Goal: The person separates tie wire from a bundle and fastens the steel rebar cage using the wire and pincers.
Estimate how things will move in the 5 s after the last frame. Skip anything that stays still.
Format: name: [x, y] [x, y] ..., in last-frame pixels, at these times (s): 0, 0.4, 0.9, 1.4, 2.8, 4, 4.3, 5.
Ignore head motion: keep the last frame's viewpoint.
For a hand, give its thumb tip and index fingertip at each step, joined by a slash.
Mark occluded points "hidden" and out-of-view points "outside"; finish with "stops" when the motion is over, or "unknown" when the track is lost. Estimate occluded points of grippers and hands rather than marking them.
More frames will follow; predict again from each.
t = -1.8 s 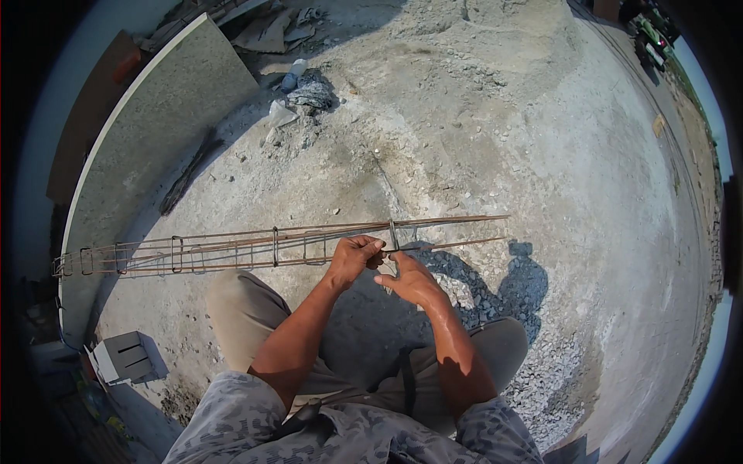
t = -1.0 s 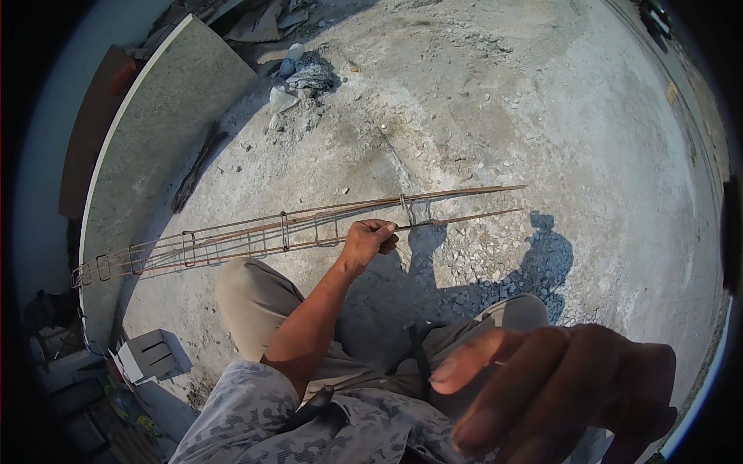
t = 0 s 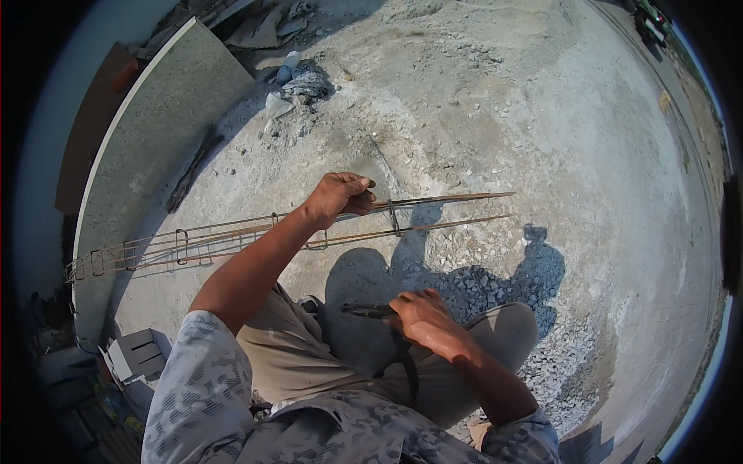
length of thin tie wire: [377, 200] [409, 214] [408, 231] [401, 227] [401, 252] [398, 247] [408, 227] [400, 244]
left hand: [366, 177]/[371, 185] [391, 195]/[390, 209] [396, 223]/[389, 227] [401, 222]/[396, 225] [395, 223]/[391, 226] [392, 229]/[386, 230] [394, 237]/[389, 239] [400, 233]/[394, 232]
right hand: [388, 318]/[396, 307] [423, 225]/[421, 225] [410, 235]/[414, 229] [398, 232]/[400, 226] [403, 261]/[402, 257] [400, 251]/[400, 249] [409, 221]/[413, 219] [398, 249]/[401, 244]

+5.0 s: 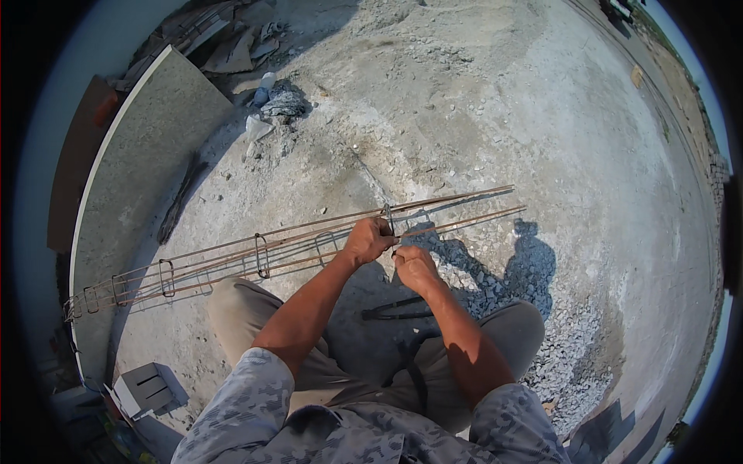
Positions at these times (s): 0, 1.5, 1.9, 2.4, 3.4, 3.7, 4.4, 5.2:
steel rebar cage: [261, 254] [261, 253] [266, 256] [262, 256] [237, 219] [225, 213] [235, 273] [236, 269]
long-handled steel pincers: [398, 310] [403, 307] [424, 231] [432, 228] [428, 178] [443, 162] [467, 285] [447, 322]
length of thin tie wire: [395, 249] [398, 232] [515, 226] [480, 218] [402, 201] [405, 190] hidden hidden
left hand: [394, 240]/[388, 240] [391, 244]/[388, 219] [387, 245]/[388, 229] [392, 245]/[392, 220] [390, 191]/[388, 161] [397, 183]/[392, 148] [416, 261]/[417, 224] [443, 300]/[457, 285]
right hand: [393, 255]/[396, 251] [403, 318]/[407, 314] [443, 239]/[439, 228] [450, 223]/[439, 214] [441, 188]/[459, 173] [459, 180]/[479, 161] [464, 322]/[494, 280] [453, 299]/[445, 320]

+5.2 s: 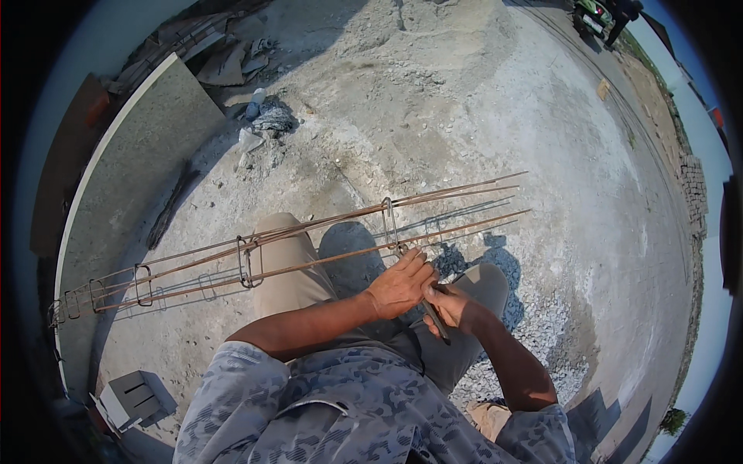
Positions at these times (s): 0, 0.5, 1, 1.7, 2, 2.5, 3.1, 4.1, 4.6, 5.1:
long-handled steel pincers: [427, 299] [428, 297] [432, 290] [430, 298] [423, 303] [380, 290] [365, 301] stops
length of thin tie wire: hidden hidden hidden hidden hidden [547, 315] [411, 241] [390, 232] [404, 252] [384, 258]
left hand: [422, 284]/[433, 270] [427, 291]/[433, 282] [426, 288]/[428, 283] [421, 294]/[419, 293] [410, 301]/[421, 293] [391, 290]/[398, 265] [367, 218]/[368, 208] [390, 194]/[385, 195] [379, 202]/[369, 203] [384, 200]/[368, 207]
right hand: [430, 280]/[424, 303] [421, 317]/[436, 310] [429, 306]/[449, 294] [435, 305]/[441, 304] [432, 313]/[430, 312] [492, 282]/[493, 287] [404, 238]/[402, 239] [391, 237]/[386, 243] [420, 256]/[409, 252] [391, 267]/[383, 272]

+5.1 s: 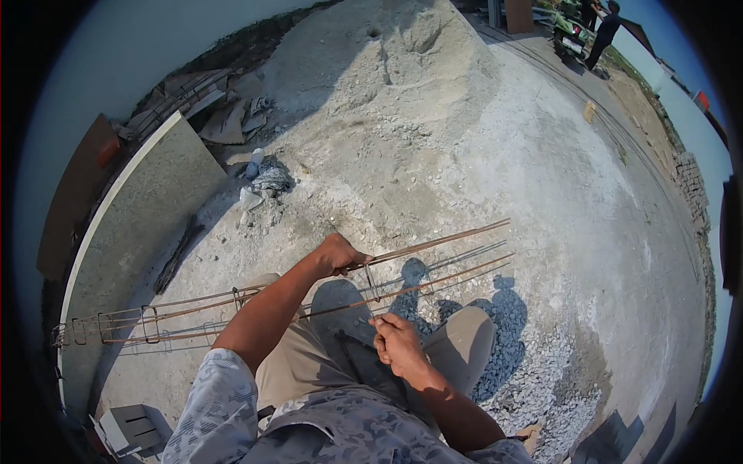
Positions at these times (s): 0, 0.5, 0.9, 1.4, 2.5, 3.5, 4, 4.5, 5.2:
length of thin tie wire: [370, 311] [372, 312] [364, 303] [358, 292] [488, 209] [387, 257] [403, 220] [379, 266] [434, 217]
left hand: [372, 257]/[357, 264] [371, 257]/[355, 264] [369, 259]/[350, 265] [367, 257]/[348, 263] [369, 260]/[360, 262] [368, 258]/[360, 259] [369, 255]/[361, 256] [370, 261]/[362, 262] [378, 261]/[374, 262]
right hand: [378, 319]/[371, 324] [381, 317]/[376, 319] [372, 310]/[368, 312] [362, 300]/[359, 301] [385, 245]/[388, 245] [378, 283]/[376, 268] [382, 274]/[380, 268] [377, 278]/[382, 280] [363, 243]/[366, 236]

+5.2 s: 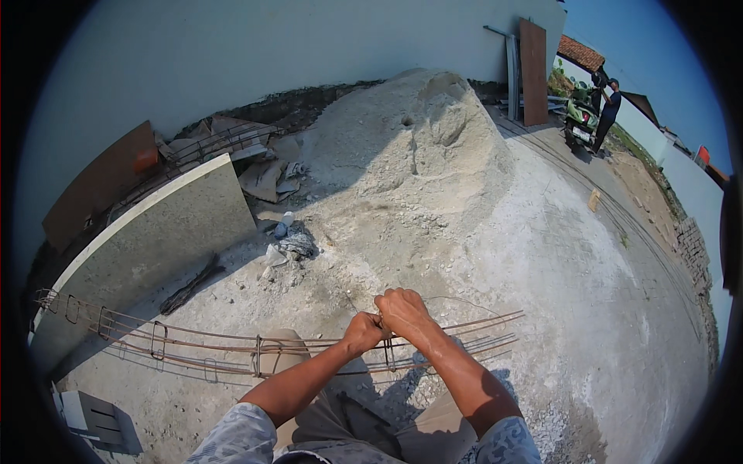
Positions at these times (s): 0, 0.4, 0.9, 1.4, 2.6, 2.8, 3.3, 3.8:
long-handled steel pincers: [359, 413] [359, 413] [359, 413] [359, 413] [361, 416] [365, 417] [411, 400] [425, 356]
length of thin tie wire: [447, 298] [446, 302] [400, 353] [472, 369] [480, 262] [502, 308] [467, 248] [495, 308]
left hand: [393, 332]/[389, 333] [390, 334]/[383, 323] [385, 337]/[385, 337] [384, 336]/[384, 336] [378, 345]/[381, 336] [379, 344]/[381, 336] [379, 340]/[379, 331] [384, 337]/[384, 332]
right hand: [383, 313]/[386, 308] [389, 311]/[393, 313] [402, 369]/[405, 372] [385, 371]/[388, 371] [352, 412]/[356, 407] [357, 416]/[358, 413] [417, 407]/[420, 391] [454, 341]/[436, 331]

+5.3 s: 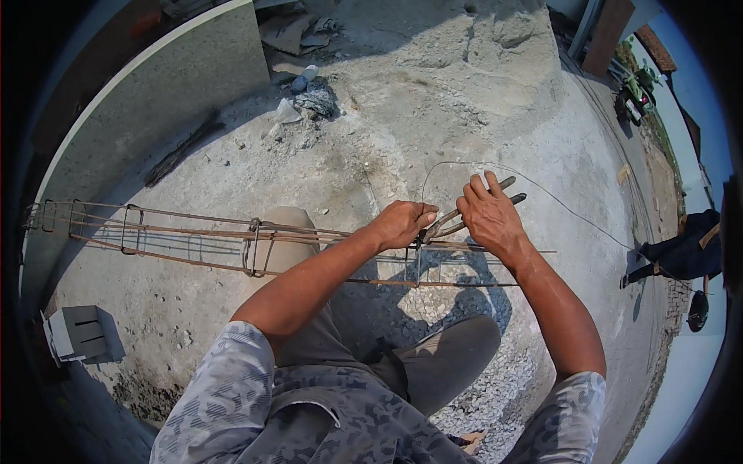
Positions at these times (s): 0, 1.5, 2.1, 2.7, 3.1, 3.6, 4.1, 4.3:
long-handled steel pincers: [462, 215] [478, 221] [481, 219] [475, 206] [480, 216] [473, 215] [471, 214] [474, 221]
length of thin tie wire: [528, 181] hidden [590, 281] [577, 134] [600, 164] [563, 170] [557, 167] hidden
left hand: [435, 215]/[435, 208] [477, 254]/[467, 238] [476, 251]/[460, 237] [483, 240]/[467, 230] [486, 252]/[472, 222] [484, 246]/[467, 234] [479, 247]/[464, 235] [473, 256]/[466, 236]
right hand: [473, 212]/[470, 204] [501, 219]/[500, 212] [535, 225]/[509, 199] [507, 210]/[494, 173] [513, 207]/[515, 203] [493, 207]/[498, 199] [497, 203]/[499, 197] [499, 218]/[506, 209]

